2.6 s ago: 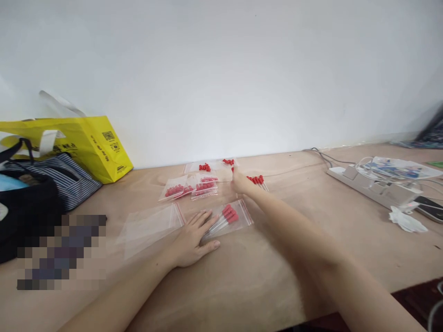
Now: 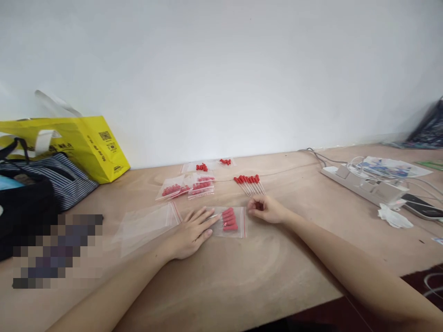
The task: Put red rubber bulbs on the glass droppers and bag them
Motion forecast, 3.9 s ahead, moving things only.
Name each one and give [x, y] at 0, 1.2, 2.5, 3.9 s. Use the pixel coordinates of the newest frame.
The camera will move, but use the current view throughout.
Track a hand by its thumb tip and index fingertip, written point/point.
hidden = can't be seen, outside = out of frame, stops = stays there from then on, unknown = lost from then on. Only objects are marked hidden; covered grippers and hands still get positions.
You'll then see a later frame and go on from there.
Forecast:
clear zip bag of red-bulb droppers: [227, 222] [224, 210] [224, 207] [224, 180]
left hand: [212, 231]/[221, 217] [211, 224]/[217, 224] [217, 220]/[220, 222] [158, 229]/[157, 214]
right hand: [250, 213]/[249, 212] [239, 218]/[237, 219] [223, 219]/[228, 223] [230, 182]/[228, 185]

